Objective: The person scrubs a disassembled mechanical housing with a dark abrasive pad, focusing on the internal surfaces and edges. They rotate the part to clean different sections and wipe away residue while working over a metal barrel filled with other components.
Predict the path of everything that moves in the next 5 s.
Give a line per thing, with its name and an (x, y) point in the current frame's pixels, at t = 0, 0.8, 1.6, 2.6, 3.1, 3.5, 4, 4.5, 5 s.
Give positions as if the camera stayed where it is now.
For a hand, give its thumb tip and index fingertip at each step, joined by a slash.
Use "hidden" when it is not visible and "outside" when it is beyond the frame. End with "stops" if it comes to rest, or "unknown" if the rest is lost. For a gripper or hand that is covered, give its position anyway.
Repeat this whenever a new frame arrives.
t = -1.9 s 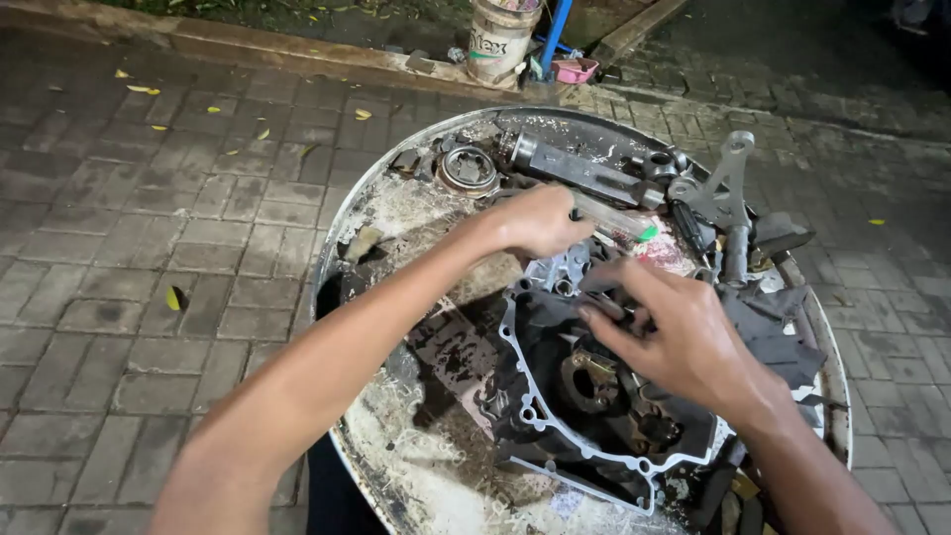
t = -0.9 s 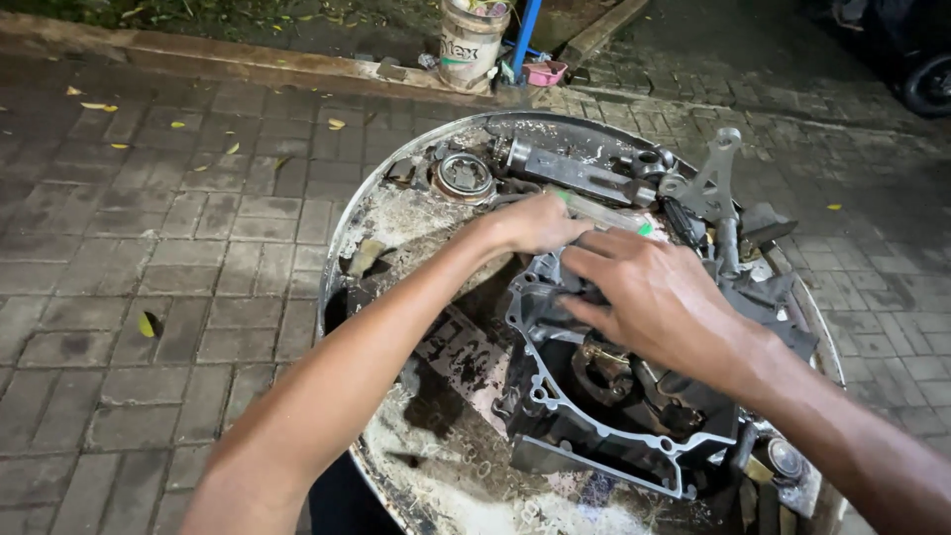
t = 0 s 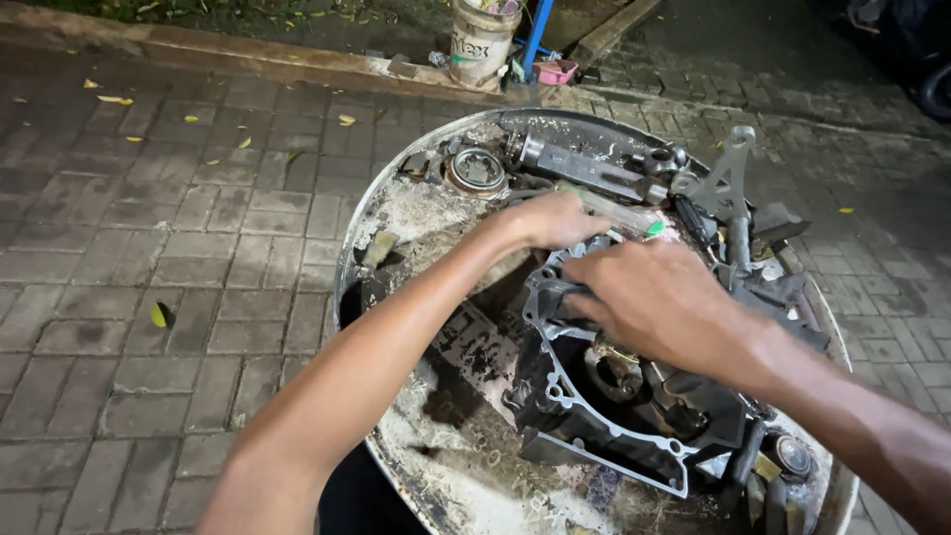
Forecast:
left hand: (610, 232)/(569, 243) (631, 237)/(591, 242) (625, 230)/(587, 235) (621, 233)/(589, 236) (617, 233)/(584, 238) (619, 235)/(581, 241) (621, 231)/(589, 238) (636, 235)/(608, 252) (624, 225)/(632, 219)
right hand: (583, 305)/(595, 300) (576, 315)/(577, 282) (575, 303)/(580, 284) (585, 303)/(590, 296) (586, 301)/(589, 295) (585, 309)/(589, 291) (579, 315)/(584, 279) (575, 315)/(579, 278) (578, 309)/(594, 301)

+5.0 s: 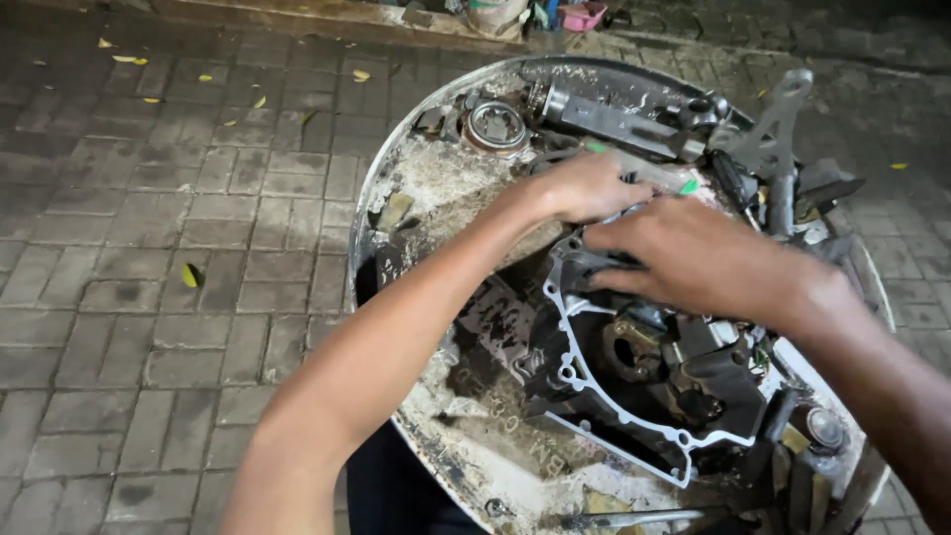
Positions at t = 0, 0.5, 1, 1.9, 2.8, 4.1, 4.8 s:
small dark abrasive pad: (612, 257) (640, 250) (673, 242) (676, 266) (680, 252) (645, 270) hidden
left hand: (649, 191)/(658, 184) (644, 191)/(618, 212) (652, 188)/(672, 179) (644, 187)/(655, 179) (642, 186)/(629, 194) (640, 190)/(629, 202) (646, 193)/(643, 200)
right hand: (598, 280)/(615, 272) (601, 273)/(607, 239) (673, 235)/(687, 225) (650, 280)/(657, 265) (659, 271)/(672, 256) (629, 283)/(646, 256) (604, 274)/(611, 230)

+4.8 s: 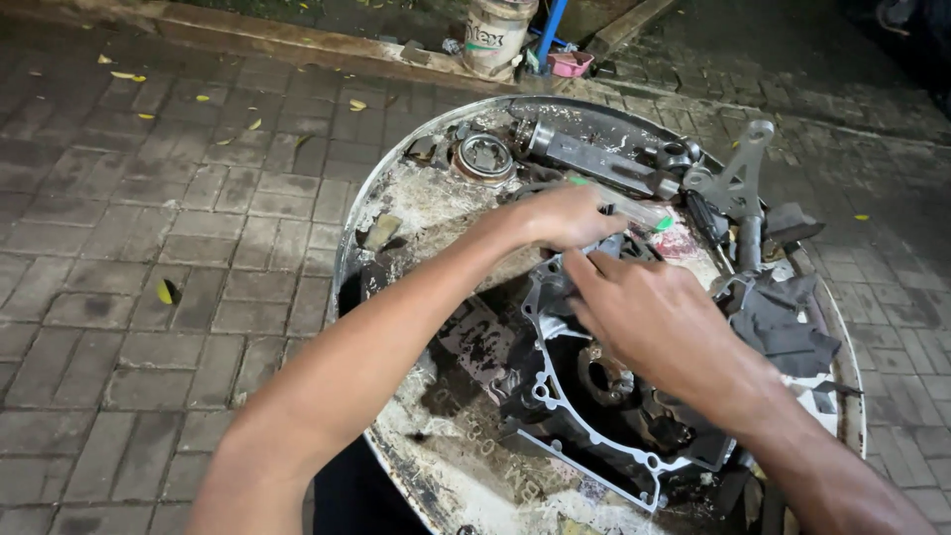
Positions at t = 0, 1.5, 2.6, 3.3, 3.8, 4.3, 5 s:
left hand: (625, 223)/(623, 230) (624, 218)/(577, 237) (616, 226)/(585, 233) (627, 222)/(583, 241) (626, 220)/(583, 242) (633, 220)/(584, 235) (629, 219)/(581, 232)
right hand: (582, 299)/(589, 257) (596, 290)/(592, 277) (588, 285)/(586, 271) (580, 291)/(589, 243) (585, 305)/(583, 230) (573, 306)/(572, 251) (583, 292)/(580, 243)

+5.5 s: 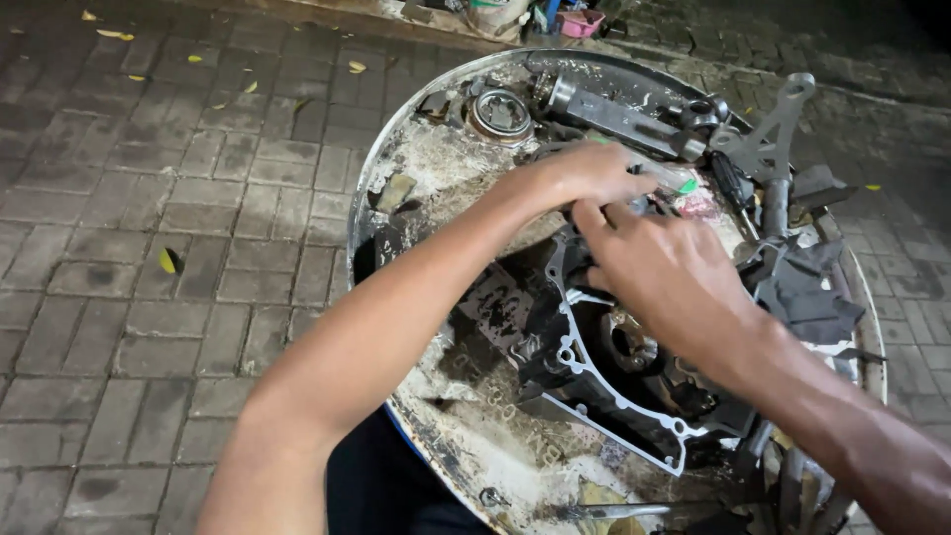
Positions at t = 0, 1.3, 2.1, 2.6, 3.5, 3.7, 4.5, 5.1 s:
small dark abrasive pad: hidden (650, 249) (598, 257) hidden hidden hidden hidden hidden
left hand: (647, 186)/(604, 203) (650, 184)/(647, 184) (664, 197)/(622, 207) (655, 196)/(608, 195) (648, 196)/(611, 194) (646, 194)/(607, 195) (652, 194)/(611, 193) (664, 191)/(621, 193)
right hand: (601, 256)/(601, 191) (652, 262)/(623, 239) (610, 283)/(594, 271) (606, 283)/(605, 218) (611, 264)/(594, 228) (612, 264)/(597, 228) (613, 263)/(594, 219) (606, 263)/(598, 209)

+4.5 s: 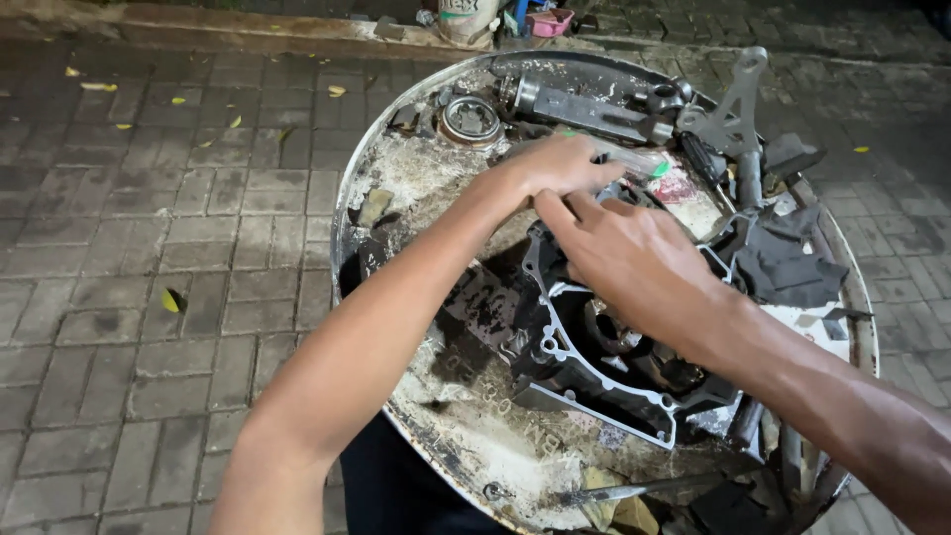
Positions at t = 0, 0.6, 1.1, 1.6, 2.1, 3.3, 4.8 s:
metal engine crankcase housing: (627, 321) (624, 318) (627, 323) (629, 324) (628, 332) (626, 331) (605, 307)
small dark abrasive pad: hidden hidden hidden hidden hidden (664, 119) (706, 147)
left hand: (621, 182)/(584, 185) (631, 178)/(593, 184) (621, 180)/(583, 188) (617, 182)/(585, 187) (613, 178)/(571, 203) (620, 175)/(565, 203) (546, 237)/(514, 214)
right hand: (586, 253)/(562, 212) (579, 254)/(566, 201) (581, 257)/(581, 214) (581, 265)/(576, 219) (583, 243)/(576, 198) (656, 148)/(647, 124) (687, 168)/(691, 151)

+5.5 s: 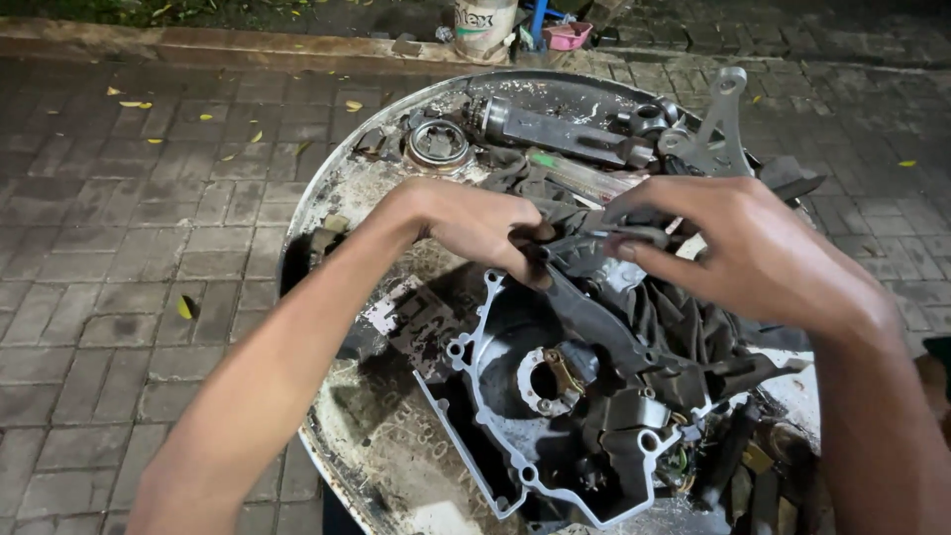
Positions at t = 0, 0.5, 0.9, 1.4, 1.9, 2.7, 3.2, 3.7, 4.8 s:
metal engine crankcase housing: (562, 372) (573, 376) (576, 369) (565, 357) (573, 342) stops
small dark abrasive pad: (633, 235) (601, 262) (706, 188) (624, 243) hidden hidden hidden hidden hidden
left hand: (538, 284)/(510, 265) (457, 204)/(448, 216) (502, 300)/(502, 257) (506, 239)/(528, 251) (545, 221)/(542, 209) (513, 299)/(535, 214) (516, 297)/(543, 208) (513, 294)/(534, 213) (516, 296)/(523, 209)
right hand: (628, 258)/(622, 213) (597, 289)/(596, 256) (701, 224)/(690, 197) (615, 269)/(608, 243) (583, 260)/(565, 205) (575, 262)/(583, 245) (595, 265)/(583, 239) (594, 264)/(569, 230) (598, 269)/(585, 207)

